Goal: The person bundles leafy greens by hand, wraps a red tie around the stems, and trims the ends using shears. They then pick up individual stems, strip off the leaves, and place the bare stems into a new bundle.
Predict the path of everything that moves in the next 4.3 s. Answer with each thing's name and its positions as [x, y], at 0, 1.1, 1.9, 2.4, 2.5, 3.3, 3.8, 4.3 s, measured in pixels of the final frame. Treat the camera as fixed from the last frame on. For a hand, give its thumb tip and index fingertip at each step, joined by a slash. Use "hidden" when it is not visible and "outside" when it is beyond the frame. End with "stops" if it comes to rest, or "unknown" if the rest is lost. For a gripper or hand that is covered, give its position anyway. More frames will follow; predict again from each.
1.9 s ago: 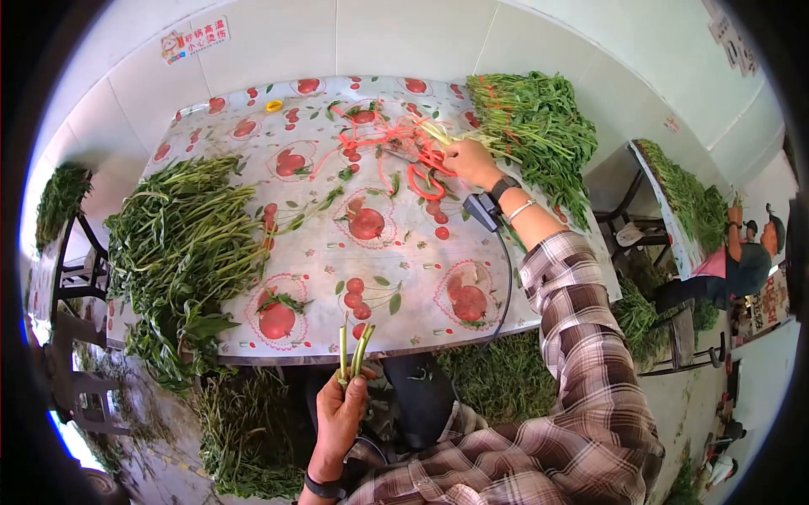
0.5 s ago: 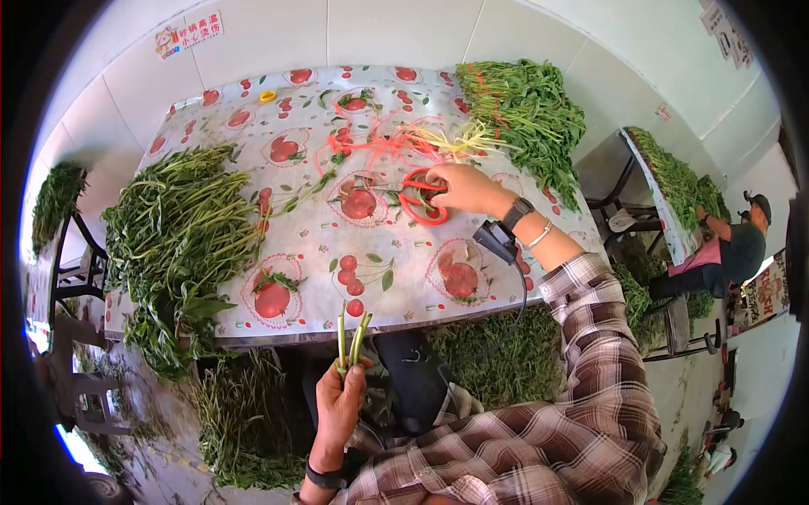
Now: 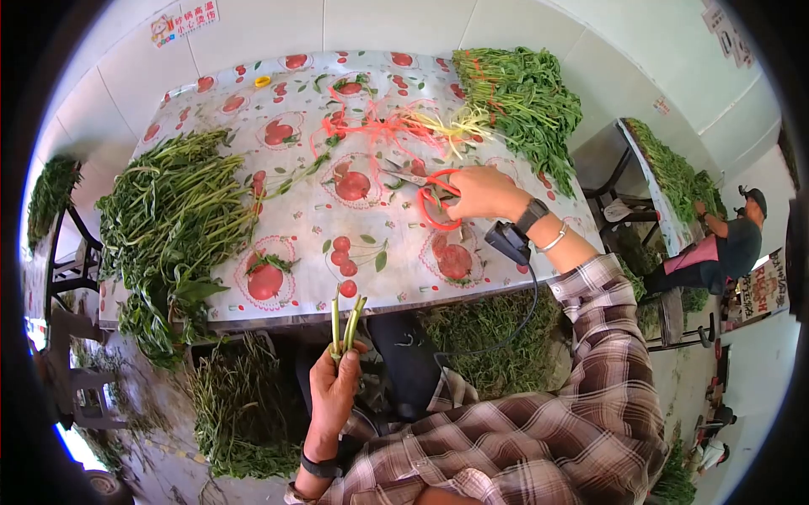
red-handled shears: [430, 192] [500, 220] [517, 246] [552, 258] [546, 263] [537, 307] [541, 304] [536, 267]
bundle of green stems: [343, 338] [378, 302] [427, 221] [434, 242] [443, 266] [456, 323] [473, 329] [455, 332]
bunch of red plastic ties: [379, 129] [413, 191] [393, 192] [409, 199] stops
left hand: [353, 351]/[362, 350] [388, 315]/[401, 316] [443, 200]/[450, 202] [447, 236]/[455, 240] [456, 256]/[466, 254] [471, 322]/[481, 323] [488, 335]/[497, 337] [465, 338]/[472, 340]
right hand: [458, 212]/[465, 195] [510, 245]/[492, 224] [517, 266]/[508, 245] [548, 270]/[542, 247] [540, 286]/[539, 251] [533, 325]/[533, 311] [537, 320]/[534, 295] [542, 277]/[546, 271]

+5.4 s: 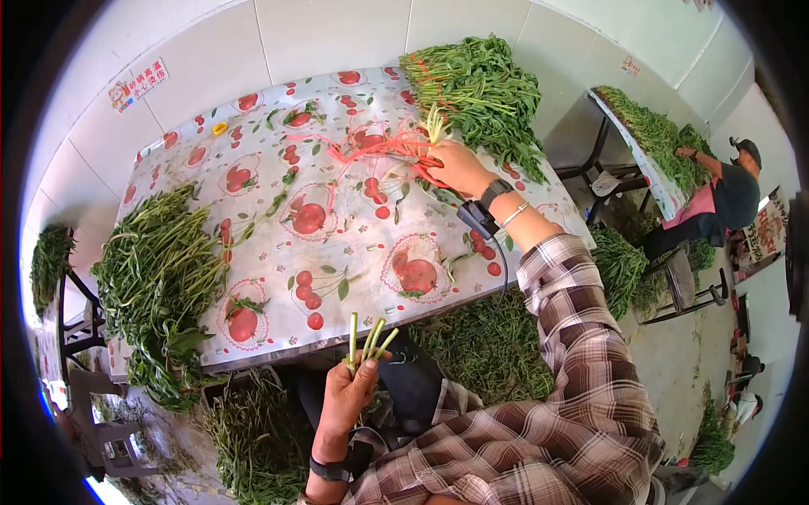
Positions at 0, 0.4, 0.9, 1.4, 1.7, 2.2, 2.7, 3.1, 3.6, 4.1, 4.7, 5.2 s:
red-handled shears: [420, 162] [361, 162] stops
bundle of green stems: [364, 356] [371, 352] [394, 369] [434, 411] [463, 405] [528, 363] [467, 309] [435, 313] hidden hidden [432, 314] [435, 315]
bunch of red plastic ties: [373, 148] [326, 155] [337, 167] stops
bunch of pale yellow ties: [434, 125] [371, 126] [362, 126] stops
left hand: [372, 359]/[387, 358] [380, 356]/[392, 356] [400, 369]/[416, 368] [447, 420]/[453, 406] [467, 438]/[458, 397] [452, 437]/[463, 435] [359, 406]/[360, 384] [192, 311]/[190, 295] [189, 263]/[189, 255] [163, 248]/[163, 240] [196, 247]/[196, 237] [115, 240]/[117, 230]
right hand: [429, 167]/[432, 160] [379, 166]/[373, 152] [468, 304]/[453, 301] [431, 355]/[416, 385] [481, 308]/[476, 341] [602, 243]/[591, 268] [499, 221]/[496, 248] [440, 235]/[442, 258] unknown

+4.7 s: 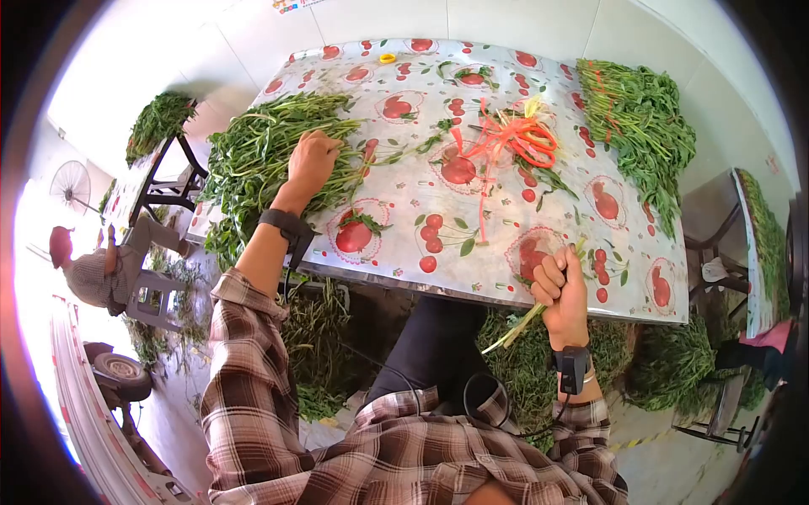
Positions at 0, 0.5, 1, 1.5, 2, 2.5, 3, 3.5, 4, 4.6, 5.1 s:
bundle of green stems: [536, 308] [538, 310] [539, 309] [539, 310] [540, 311] [540, 312] [540, 312] [526, 305] [444, 247] [474, 252] [487, 252]
handful of leafy stems: hidden hidden hidden hidden hidden [298, 157] [275, 144] [309, 144] [409, 173] [436, 200] [446, 212]
left hand: [336, 152]/[339, 143] [255, 113]/[260, 106] [283, 152]/[287, 135] [300, 153]/[295, 154] [307, 158]/[301, 147] [305, 155]/[301, 144] [286, 139]/[286, 133] [321, 152]/[320, 148] [418, 190]/[414, 183] [448, 205]/[449, 203] [453, 222]/[456, 221]

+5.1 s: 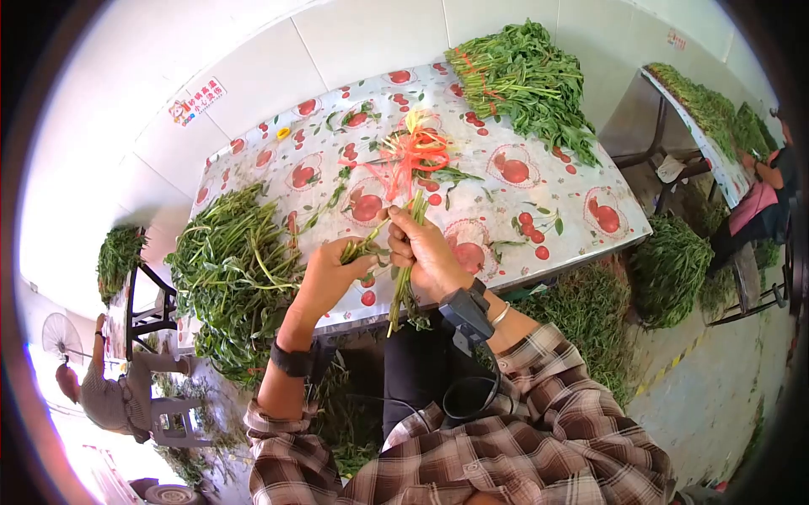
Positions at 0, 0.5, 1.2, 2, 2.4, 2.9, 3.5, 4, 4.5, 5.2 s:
bundle of green stems: [404, 268] [413, 262] [399, 272] [413, 281] [413, 290] [414, 291] [424, 293] [429, 275] stops
handful of leafy stems: [356, 250] [301, 226] [364, 230] [366, 231] [385, 242] [364, 233] [381, 244] [372, 244] [375, 253] [383, 253]
left hand: [366, 255]/[371, 253] [310, 219]/[320, 216] [375, 233]/[390, 211] [383, 238]/[388, 216] [396, 247]/[390, 247] [381, 222]/[384, 211] [396, 237]/[403, 235] [394, 246]/[387, 208] [392, 254]/[399, 253] [406, 266]/[413, 251]
right hand: [395, 212]/[383, 216] [416, 201]/[405, 213] [376, 236]/[372, 254] [386, 238]/[390, 251] [380, 243]/[382, 253] [385, 253]/[387, 265] [391, 254]/[397, 266] [400, 229]/[401, 235] [399, 230]/[389, 230] [391, 250]/[383, 241]

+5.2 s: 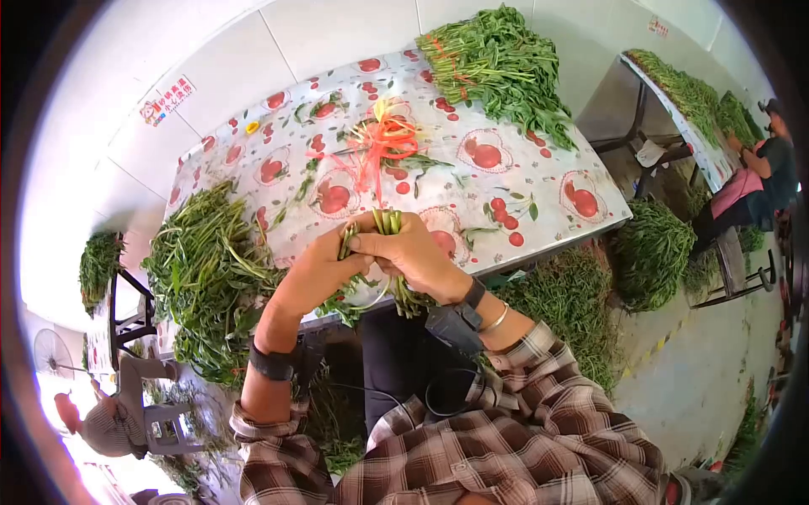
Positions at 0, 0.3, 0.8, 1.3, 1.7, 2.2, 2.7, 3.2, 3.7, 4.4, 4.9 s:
bundle of green stems: [397, 263] [402, 254] [394, 260] [392, 265] [394, 263] [408, 269] [406, 277] [407, 277] [414, 276] [408, 273] [407, 273]
handful of leafy stems: [346, 246] [361, 237] [357, 244] [355, 252] hidden hidden hidden hidden hidden hidden hidden
left hand: [370, 259]/[378, 243] [364, 248]/[361, 255] [362, 251]/[359, 237] [368, 255]/[366, 248] [373, 274]/[369, 265] [310, 305]/[311, 280] [233, 249]/[222, 253] [190, 254]/[196, 259] [325, 266]/[326, 274] [224, 242]/[218, 241] [247, 233]/[241, 236]
right hand: [353, 243]/[347, 234] [373, 213]/[365, 213] [364, 218]/[360, 231] [361, 231]/[359, 233] [408, 195]/[401, 215] [439, 191]/[438, 212] [437, 196]/[435, 217] [437, 197]/[434, 220] [415, 214]/[399, 216] [423, 206]/[416, 221] [421, 207]/[415, 221]

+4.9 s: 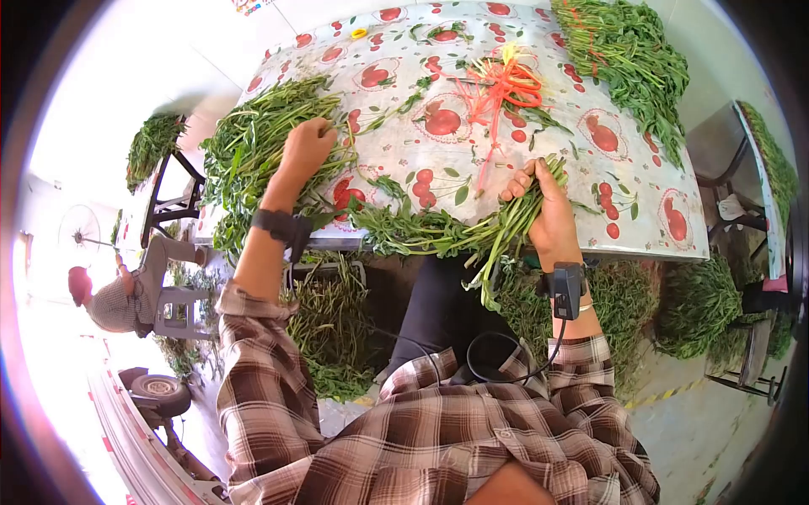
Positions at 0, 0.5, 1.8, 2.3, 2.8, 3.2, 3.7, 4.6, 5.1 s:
handful of leafy stems: hidden [330, 121] [344, 133] [342, 130] [344, 131] [325, 136] [308, 119] [380, 127] [468, 201]
left hand: [336, 130]/[328, 132] [342, 117]/[340, 122] [361, 141]/[348, 139] [354, 124]/[348, 125] [358, 129]/[342, 136] [324, 105]/[326, 108] [278, 51]/[293, 47] [365, 45]/[386, 53] [510, 170]/[522, 147]
right hand: [542, 161]/[532, 173] [544, 161]/[533, 173] [542, 164]/[532, 175] [542, 165]/[533, 176] [540, 167]/[532, 176] [540, 166]/[533, 177] [540, 166]/[533, 179] [540, 168]/[533, 179] [528, 169]/[516, 160]

